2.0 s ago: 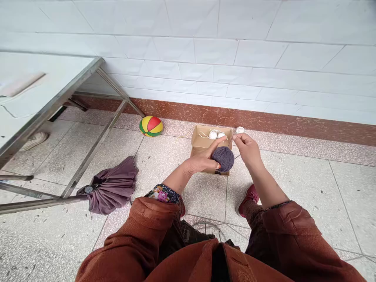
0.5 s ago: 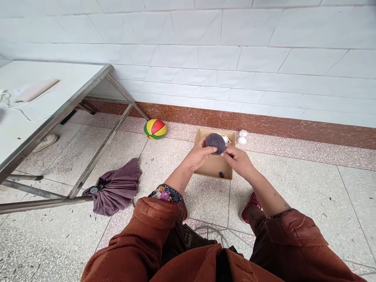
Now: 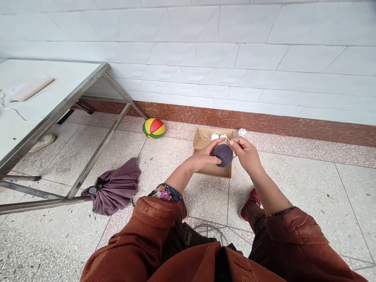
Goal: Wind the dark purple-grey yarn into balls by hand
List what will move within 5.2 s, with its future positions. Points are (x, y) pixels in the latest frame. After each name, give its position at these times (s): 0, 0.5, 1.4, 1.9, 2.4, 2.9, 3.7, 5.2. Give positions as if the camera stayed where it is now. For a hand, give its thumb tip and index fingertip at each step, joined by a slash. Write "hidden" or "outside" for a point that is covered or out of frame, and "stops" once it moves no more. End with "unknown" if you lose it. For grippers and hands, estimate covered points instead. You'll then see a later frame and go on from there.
large purple-grey yarn ball: (223, 155) (211, 138) (215, 143) (211, 142) (223, 153) (212, 136) (228, 156) (216, 147)
left hand: (222, 163)/(228, 141) (213, 142)/(213, 132) (214, 150)/(218, 132) (217, 150)/(213, 134) (221, 160)/(230, 140) (213, 143)/(211, 127) (225, 163)/(230, 146) (220, 158)/(220, 141)
right hand: (230, 142)/(230, 147) (221, 151)/(221, 154) (227, 146)/(226, 150) (217, 153)/(217, 156) (231, 143)/(229, 147) (225, 148)/(223, 150) (233, 141)/(232, 144) (225, 150)/(225, 151)

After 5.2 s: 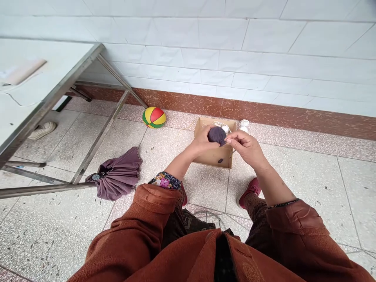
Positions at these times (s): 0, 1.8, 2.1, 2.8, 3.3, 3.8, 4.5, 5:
large purple-grey yarn ball: (217, 136) hidden (226, 141) (226, 135) (214, 132) (225, 141) (197, 133) (190, 149)
right hand: (227, 139)/(226, 141) (225, 142)/(225, 145) (233, 131)/(234, 134) (231, 136)/(229, 137) (223, 143)/(222, 145) (233, 130)/(234, 135) (207, 151)/(208, 153) unknown

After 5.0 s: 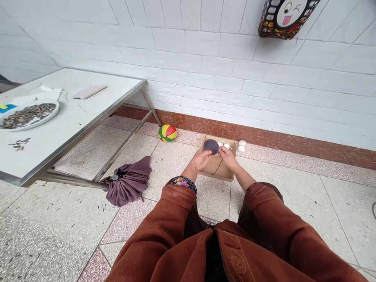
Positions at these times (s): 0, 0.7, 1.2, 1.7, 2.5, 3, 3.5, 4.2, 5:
large purple-grey yarn ball: (211, 147) (207, 146) (216, 158) (222, 154) (226, 149) (230, 137) (221, 134) (235, 150) (240, 157)
left hand: (214, 153)/(213, 143) (209, 145)/(209, 144) (219, 163)/(217, 154) (222, 161)/(223, 147) (225, 153)/(226, 144) (229, 142)/(229, 129) (225, 137)/(223, 130) (236, 160)/(242, 137) (236, 165)/(251, 151)

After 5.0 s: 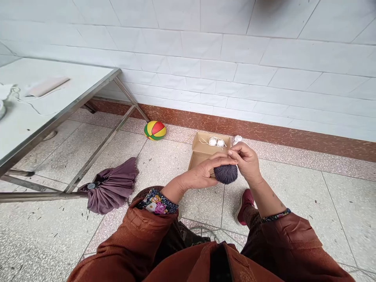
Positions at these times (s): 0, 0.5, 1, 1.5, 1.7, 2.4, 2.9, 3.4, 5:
large purple-grey yarn ball: (226, 172) (221, 158) (209, 148) (219, 147) (209, 137) (214, 138) (212, 144) (212, 139) (224, 151)
left hand: (221, 182)/(238, 165) (223, 176)/(224, 148) (215, 157)/(213, 142) (220, 154)/(222, 138) (214, 141)/(211, 129) (216, 145)/(218, 131) (214, 152)/(216, 136) (214, 141)/(214, 133) (223, 158)/(229, 138)
right hand: (228, 151)/(230, 156) (225, 150)/(225, 155) (221, 158)/(219, 160) (224, 148)/(224, 152) (220, 151)/(219, 154) (219, 143)/(221, 147) (217, 137)/(217, 140) (217, 146)/(218, 150) (229, 138)/(227, 142)

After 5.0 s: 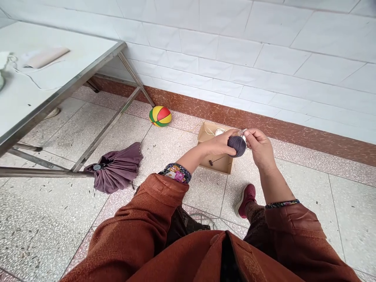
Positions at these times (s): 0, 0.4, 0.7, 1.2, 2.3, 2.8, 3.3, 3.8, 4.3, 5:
large purple-grey yarn ball: (237, 146) (234, 132) (227, 130) (237, 143) (229, 130) (242, 141) (230, 125) (231, 126) (233, 124) (237, 120)
small purple-grey yarn bundle: (210, 163) (210, 163) (210, 163) hidden (233, 168) (235, 166) (237, 164) (236, 147) (228, 164) (232, 159)
left hand: (235, 154)/(243, 132) (234, 137)/(239, 122) (230, 134)/(229, 122) (236, 150)/(243, 132) (232, 132)/(229, 123) (238, 141)/(243, 129) (233, 129)/(231, 119) (235, 130)/(231, 119) (236, 128)/(234, 117) (239, 124)/(239, 112)
right hand: (245, 132)/(242, 136) (236, 138)/(234, 140) (232, 142)/(231, 146) (243, 132)/(243, 136) (237, 141)/(235, 144) (248, 131)/(247, 135) (237, 137)/(236, 143) (235, 138)/(233, 143) (235, 138)/(233, 144) (235, 139)/(235, 137)

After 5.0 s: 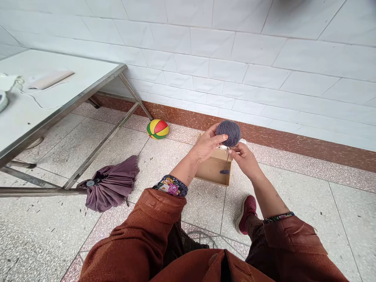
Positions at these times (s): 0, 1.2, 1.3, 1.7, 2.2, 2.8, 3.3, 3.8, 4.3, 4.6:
large purple-grey yarn ball: (228, 133) (224, 132) (226, 133) (227, 134) (229, 136) (230, 136) (230, 136) (225, 133) (224, 147) (226, 153)
small purple-grey yarn bundle: (224, 172) (217, 164) (215, 161) (218, 155) (221, 164) (220, 159) (222, 166) (224, 163) (230, 160) (236, 157)
left hand: (229, 137)/(229, 125) (226, 132)/(226, 128) (227, 133)/(227, 129) (228, 133)/(227, 130) (231, 135)/(231, 131) (231, 134)/(232, 132) (232, 135)/(232, 132) (228, 132)/(224, 129) (227, 154)/(230, 144) (229, 153)/(235, 148)
right hand: (229, 150)/(229, 149) (235, 145)/(233, 144) (234, 146)/(233, 144) (237, 144)/(235, 141) (239, 142)/(237, 142) (234, 143)/(233, 136) (231, 146)/(230, 147) (229, 148)/(227, 149) (233, 147)/(232, 151) (236, 145)/(235, 149)

